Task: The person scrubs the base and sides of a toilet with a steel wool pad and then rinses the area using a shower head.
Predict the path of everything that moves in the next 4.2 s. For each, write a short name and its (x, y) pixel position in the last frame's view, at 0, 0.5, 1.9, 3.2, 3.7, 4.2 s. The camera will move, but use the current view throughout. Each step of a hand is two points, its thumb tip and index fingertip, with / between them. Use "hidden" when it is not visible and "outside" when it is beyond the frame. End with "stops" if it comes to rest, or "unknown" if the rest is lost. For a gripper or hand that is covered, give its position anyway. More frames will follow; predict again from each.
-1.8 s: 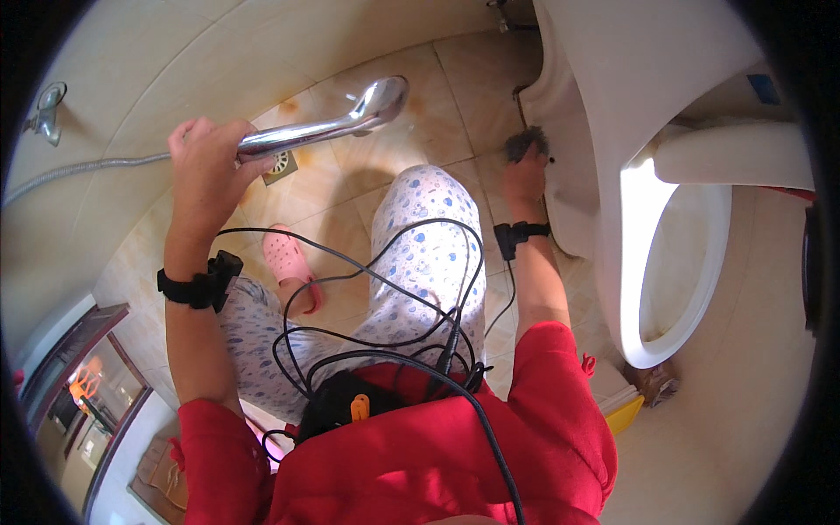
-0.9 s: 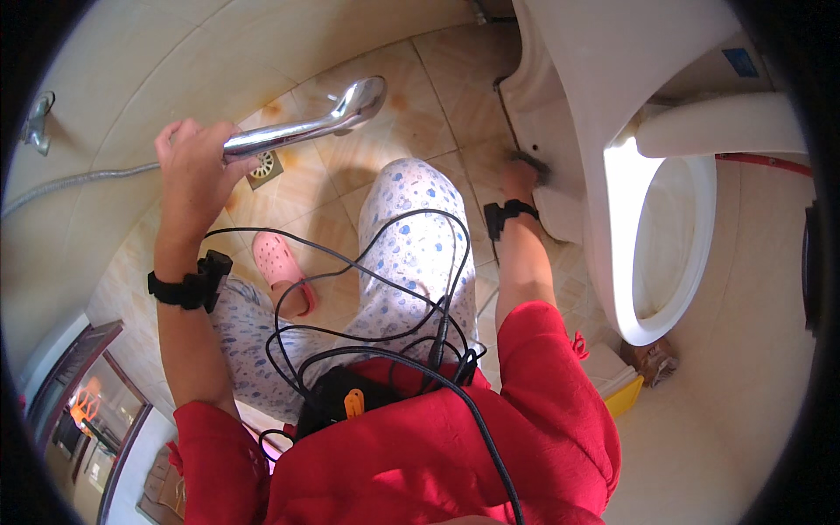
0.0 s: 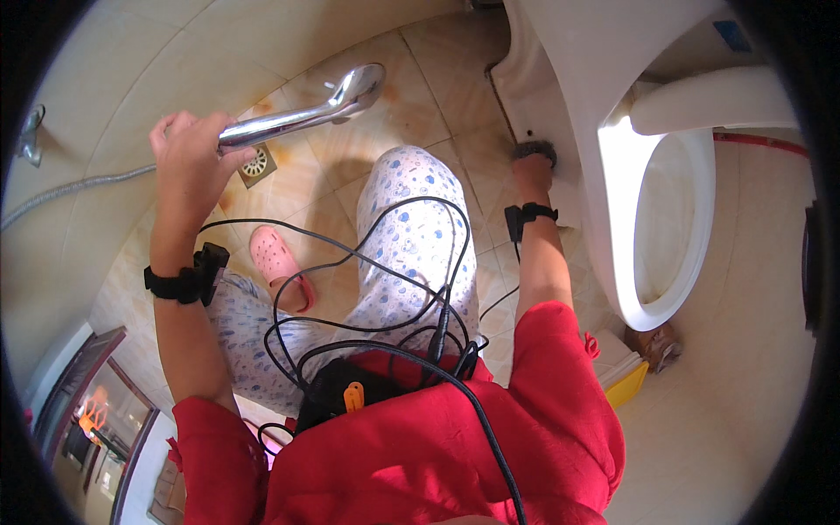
chrome handheld shower head: (302, 117) (291, 131) (314, 108) (338, 107) (301, 130) (279, 139)
gray steel wool pad: (534, 154) (550, 168) (501, 83) (485, 109) (533, 180) (529, 113)
left hand: (246, 147)/(235, 128) (236, 160)/(223, 142) (257, 133)/(249, 108) (277, 136)/(268, 114) (240, 165)/(232, 139) (221, 173)/(212, 143)
right hand: (526, 162)/(533, 167) (525, 181)/(552, 170) (496, 93)/(505, 80) (477, 123)/(481, 121) (512, 174)/(516, 176) (524, 124)/(537, 109)

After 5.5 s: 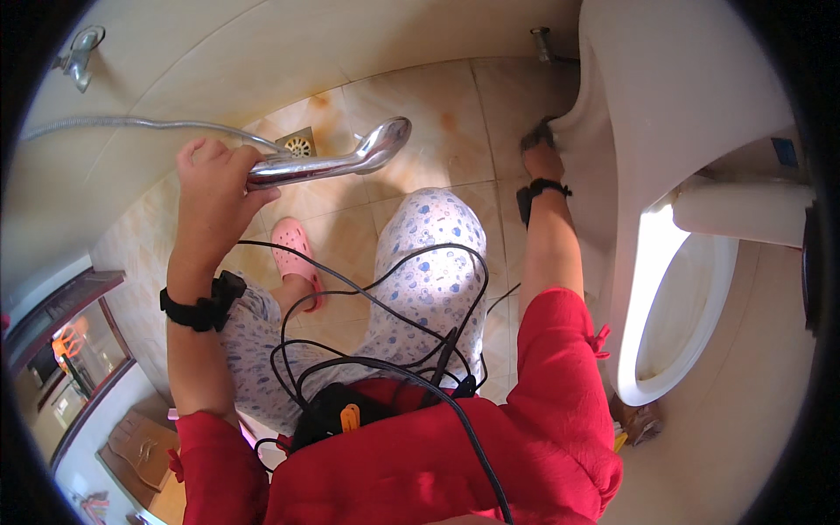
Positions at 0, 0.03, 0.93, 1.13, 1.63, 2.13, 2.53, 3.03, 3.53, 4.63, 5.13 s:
chrome handheld shower head: (328, 165) (330, 166) (365, 160) (354, 163) (352, 146) (292, 92) (341, 57) (408, 23) (498, 18) hidden hidden
gray steel wool pad: (537, 138) (537, 144) (498, 144) (517, 177) (520, 171) (516, 179) (453, 139) (492, 130) (497, 81) hidden hidden
left hand: (269, 190)/(260, 166) (269, 190)/(260, 166) (303, 175)/(296, 155) (292, 186)/(287, 158) (285, 169)/(282, 138) (247, 126)/(229, 111) (291, 90)/(273, 72) (380, 47)/(357, 29) (436, 42)/(437, 6) unknown
right hand: (532, 150)/(539, 149) (533, 154)/(540, 151) (494, 170)/(496, 160) (510, 184)/(526, 172) (507, 170)/(507, 172) (511, 188)/(524, 177) (448, 158)/(452, 144) (485, 127)/(495, 133) (530, 31)/(478, 65) unknown

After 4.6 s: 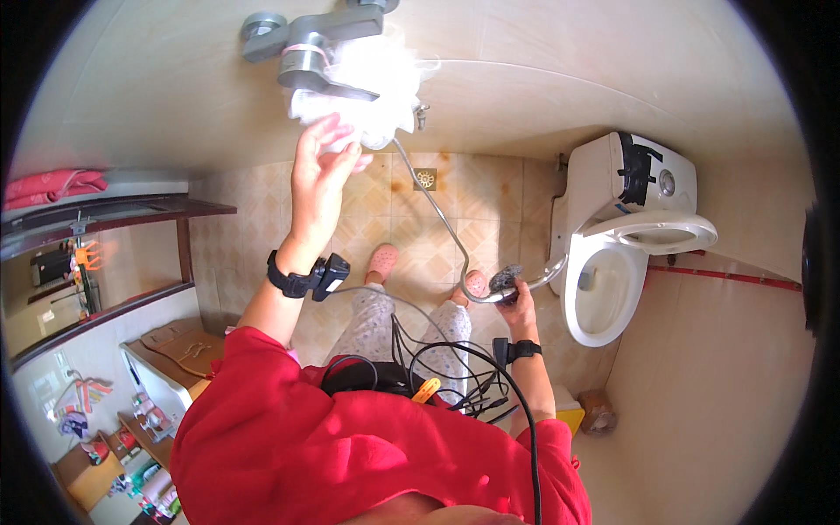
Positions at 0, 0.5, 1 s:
chrome handheld shower head: (538, 282) (493, 330) (492, 343)
gray steel wool pad: (505, 282) (471, 313) (478, 323)
left hand: (354, 145)/(342, 119) (332, 123)/(339, 93) (313, 165)/(306, 115)
right hand: (515, 278)/(506, 274) (488, 315)/(481, 307) (492, 326)/(485, 316)

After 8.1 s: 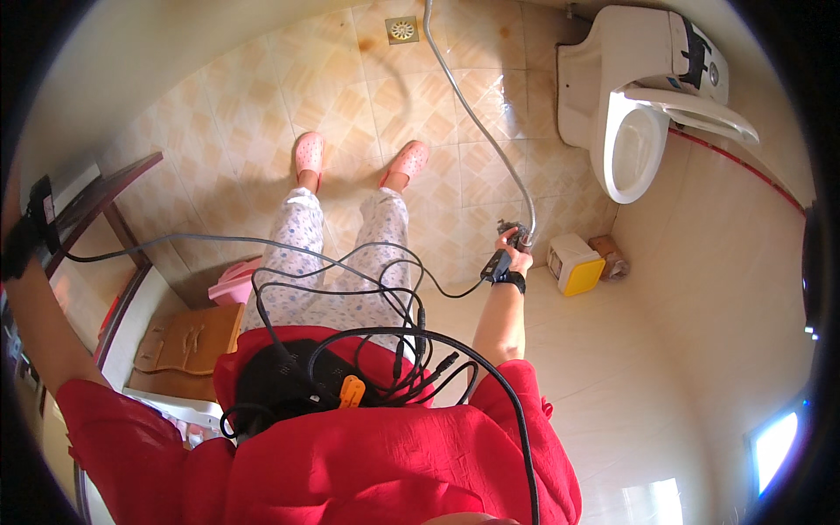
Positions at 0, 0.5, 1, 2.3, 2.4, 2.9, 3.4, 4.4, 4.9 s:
chrome handheld shower head: (525, 247) (503, 260) (501, 262) (615, 273) (626, 277) (620, 275) (577, 280) (544, 305) (467, 367)
gray steel wool pad: (512, 235) (490, 248) (490, 250) (607, 257) (619, 258) (614, 258) (565, 266) (530, 286) (457, 348)
right hand: (525, 241)/(522, 232) (504, 254)/(501, 244) (502, 251)/(497, 241) (624, 266)/(626, 253) (634, 271)/(635, 256) (629, 269)/(628, 256) (585, 270)/(580, 263) (544, 289)/(541, 277) (470, 352)/(466, 345)

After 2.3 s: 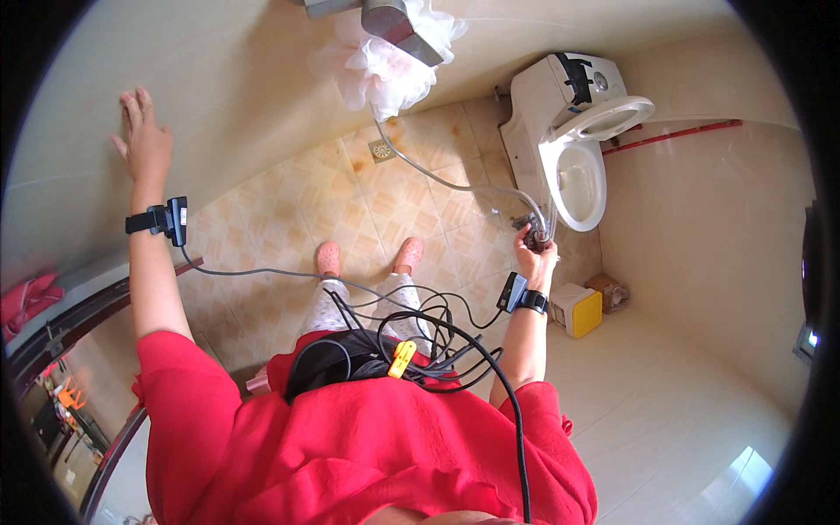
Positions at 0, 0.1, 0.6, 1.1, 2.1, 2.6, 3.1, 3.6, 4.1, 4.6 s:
chrome handheld shower head: (543, 243) (550, 240) (545, 241) (519, 258) (517, 301) (477, 375) (449, 380) (482, 385) (489, 396) (516, 405)
gray steel wool pad: (532, 235) (538, 231) (534, 232) (505, 253) (501, 290) (464, 361) (437, 370) (469, 378) (477, 391) (505, 391)
left hand: (156, 123)/(142, 87) (156, 124)/(142, 88) (154, 122)/(140, 86) (154, 124)/(139, 89) (157, 120)/(140, 87) (155, 128)/(132, 98) (179, 145)/(160, 115) (230, 264)/(209, 237) (263, 305)/(244, 281) (268, 339)/(249, 318)
right hand: (547, 236)/(542, 226) (554, 235)/(548, 224) (549, 234)/(542, 226) (521, 251)/(513, 246) (513, 289)/(506, 280) (476, 361)/(471, 355) (448, 370)/(442, 366) (481, 375)/(475, 372) (489, 387)/(480, 385) (515, 391)/(510, 386)

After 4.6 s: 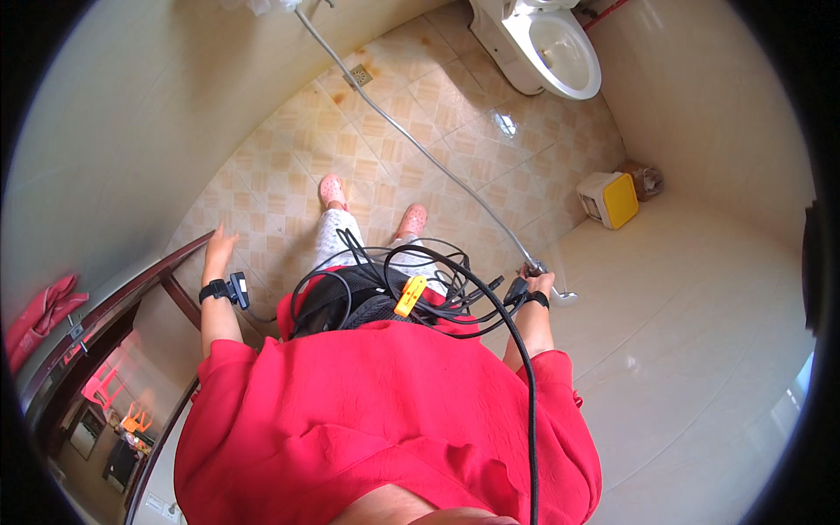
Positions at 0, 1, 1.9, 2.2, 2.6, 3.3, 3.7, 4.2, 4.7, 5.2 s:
chrome handheld shower head: (550, 285) (558, 281) (578, 249) (564, 250) (537, 230) (539, 214) (540, 262) (516, 258) (496, 241) (483, 231)
gray steel wool pad: (533, 269) (545, 265) (570, 232) (555, 235) (526, 218) (522, 205) (524, 259) (499, 264) (476, 245) (467, 245)
left hand: (238, 236)/(223, 225) (239, 266)/(225, 260) (236, 262)/(225, 255) (236, 266)/(227, 259) (240, 262)/(230, 254) (246, 277)/(236, 270) (271, 296)/(259, 289) (266, 306)/(256, 299) (256, 319)/(247, 313) (258, 323)/(250, 316)
right hand: (545, 268)/(538, 261) (555, 266)/(551, 259) (574, 236)/(576, 228) (548, 246)/(551, 237) (535, 222)/(532, 214) (532, 203)/(525, 198) (535, 249)/(524, 246) (511, 254)/(501, 255) (485, 234)/(479, 239) (471, 230)/(465, 235)

